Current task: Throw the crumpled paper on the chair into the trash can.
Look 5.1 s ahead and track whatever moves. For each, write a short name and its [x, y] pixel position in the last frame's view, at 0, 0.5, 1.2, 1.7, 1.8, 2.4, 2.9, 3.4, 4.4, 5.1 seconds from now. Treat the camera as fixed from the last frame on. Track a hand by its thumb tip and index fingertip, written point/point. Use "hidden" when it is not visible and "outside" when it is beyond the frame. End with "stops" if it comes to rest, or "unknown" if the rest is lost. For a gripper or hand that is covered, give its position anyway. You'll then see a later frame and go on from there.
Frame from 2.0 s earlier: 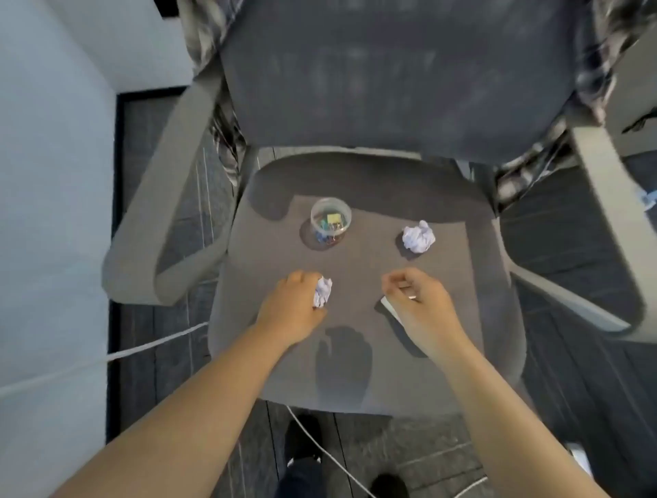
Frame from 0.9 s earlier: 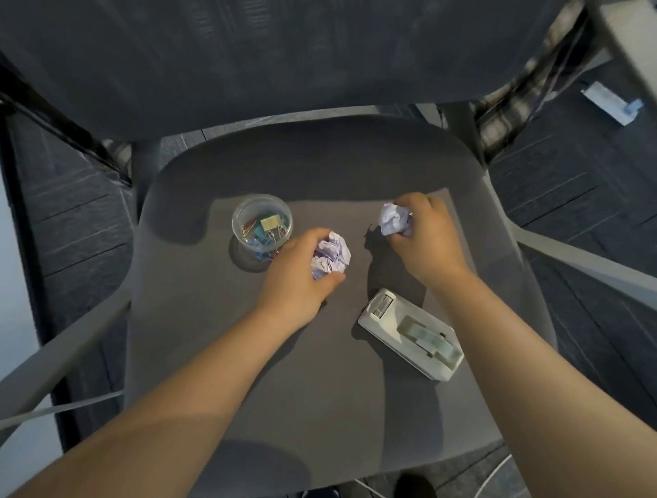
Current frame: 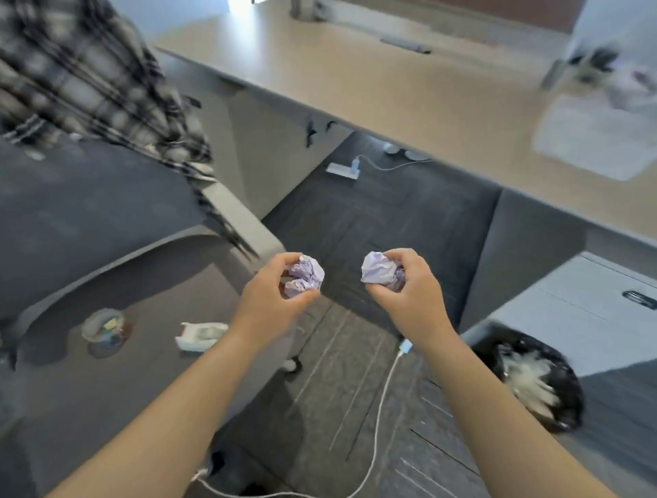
crumpled paper ball: [303, 276] [516, 331] [556, 392] [535, 404] [535, 404] [535, 404] hidden hidden hidden hidden
crumpled paper ball: [382, 270] outside outside [611, 423] [601, 415] hidden hidden hidden hidden hidden
left hand: [318, 290]/[310, 256] [534, 351]/[535, 343] [586, 403]/[572, 386] [557, 390]/[543, 376] [553, 386]/[542, 376] [644, 382]/[642, 378] outside outside outside outside
right hand: [366, 276]/[374, 261] [625, 400]/[651, 386] [636, 415]/[654, 414] [592, 421]/[604, 419] [585, 413]/[593, 411] outside outside unknown

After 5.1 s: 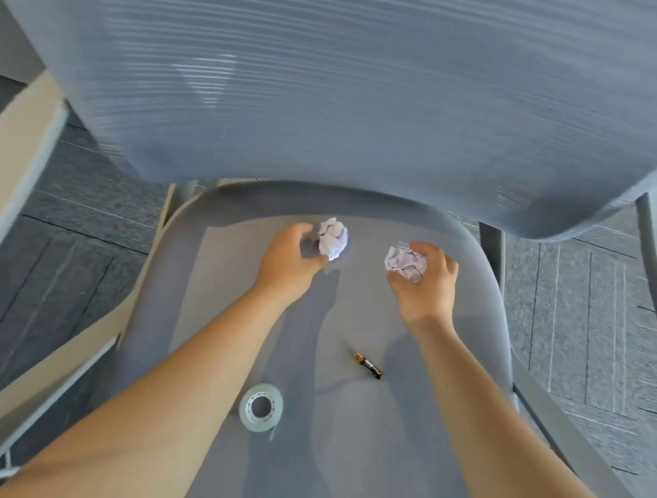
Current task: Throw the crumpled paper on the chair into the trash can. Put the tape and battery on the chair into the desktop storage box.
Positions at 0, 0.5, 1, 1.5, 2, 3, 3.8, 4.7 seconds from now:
crumpled paper ball: [406, 262] [416, 277] [328, 225] hidden hidden outside hidden hidden
small crumpled paper ball: [332, 237] [335, 254] outside hidden hidden outside hidden hidden
left hand: [327, 249]/[318, 226] [344, 266]/[339, 249] unknown
right hand: [395, 270]/[405, 241] [404, 285]/[418, 255] [250, 273]/[307, 150] unknown

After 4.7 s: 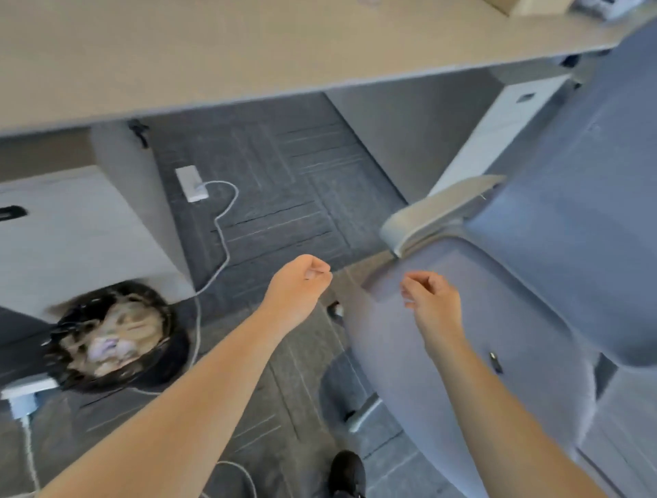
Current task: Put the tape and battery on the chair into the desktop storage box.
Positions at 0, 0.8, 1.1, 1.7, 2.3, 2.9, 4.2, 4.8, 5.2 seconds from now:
roll of clear tape: hidden [434, 334] [455, 339] [419, 308] [145, 286] outside outside outside outside
black and gold battery: [495, 361] [499, 359] [497, 365] [467, 305] [217, 233] outside outside outside outside
left hand: [327, 267]/[331, 267] [446, 343]/[441, 319] [470, 347]/[464, 321] [445, 320]/[427, 309] [170, 293]/[127, 252] outside outside outside outside
right hand: [402, 277]/[401, 277] [502, 366]/[498, 359] [495, 365]/[501, 364] [466, 309]/[462, 306] [218, 240]/[222, 238] outside outside outside outside

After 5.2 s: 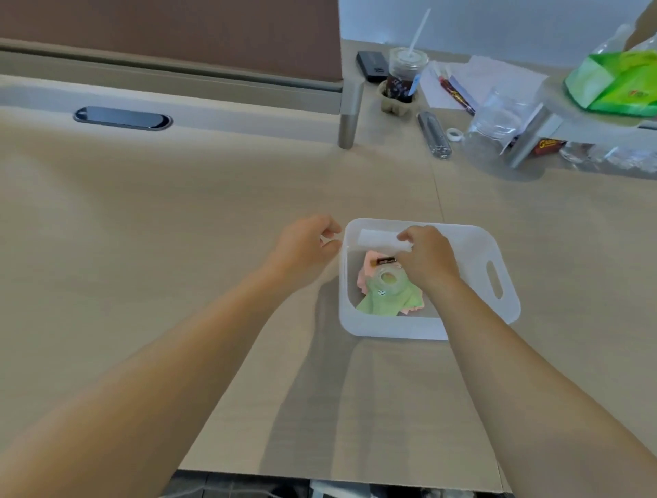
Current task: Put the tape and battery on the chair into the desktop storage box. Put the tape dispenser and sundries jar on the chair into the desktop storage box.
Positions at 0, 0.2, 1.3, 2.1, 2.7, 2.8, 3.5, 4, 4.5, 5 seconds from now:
right hand: [402, 249]/[398, 233] [400, 229]/[399, 221] unknown

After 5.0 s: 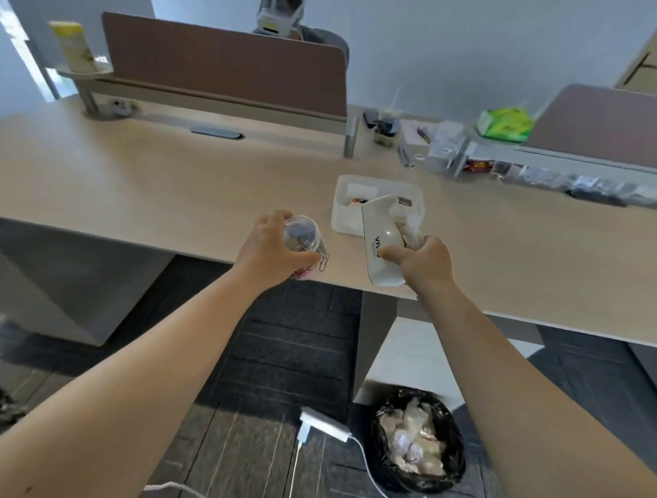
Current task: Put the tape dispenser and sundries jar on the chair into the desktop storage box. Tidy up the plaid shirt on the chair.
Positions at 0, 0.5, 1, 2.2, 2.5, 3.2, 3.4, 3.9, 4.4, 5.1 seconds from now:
white tape dispenser: [389, 240] [422, 180] [410, 172] [402, 214] [402, 214] [402, 214] hidden hidden hidden hidden
clear jar of clips: [305, 244] [368, 178] [376, 155] [375, 171] [378, 192] [379, 196] [379, 196] hidden hidden hidden
left hand: [319, 254]/[294, 209] [374, 189]/[353, 161] [381, 171]/[364, 149] [379, 195]/[384, 175] [381, 214]/[385, 200] [341, 125]/[343, 127] [297, 125]/[297, 129] outside unknown
right hand: [378, 247]/[399, 242] [412, 186]/[420, 186] [400, 179]/[415, 177] [414, 174]/[422, 174] [420, 181]/[428, 184] [375, 134]/[373, 138] [336, 132]/[335, 138] [78, 231]/[81, 239] unknown

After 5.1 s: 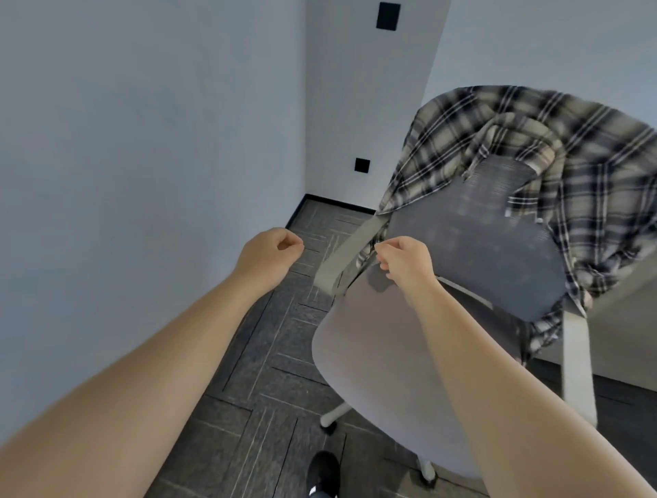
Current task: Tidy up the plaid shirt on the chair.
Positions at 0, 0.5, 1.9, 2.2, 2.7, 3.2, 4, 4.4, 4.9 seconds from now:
gray office chair draped with a plaid shirt: [472, 298] [472, 298] [423, 283] [406, 273] [395, 262] [382, 284] [403, 304] [411, 310] [423, 323]
left hand: [301, 240]/[307, 241] [318, 218]/[320, 221] [313, 230]/[319, 232] [290, 228]/[297, 230] [288, 166]/[296, 169] [290, 165]/[301, 167] [333, 139]/[343, 130] [411, 179]/[417, 159] [439, 195]/[439, 173]
right hand: [377, 244]/[376, 250] [366, 228]/[369, 230] [347, 280]/[354, 280] [334, 246]/[353, 242] [326, 154]/[355, 156] [334, 212]/[355, 197] [394, 182]/[452, 184] [412, 196]/[453, 224] [444, 217]/[472, 243]

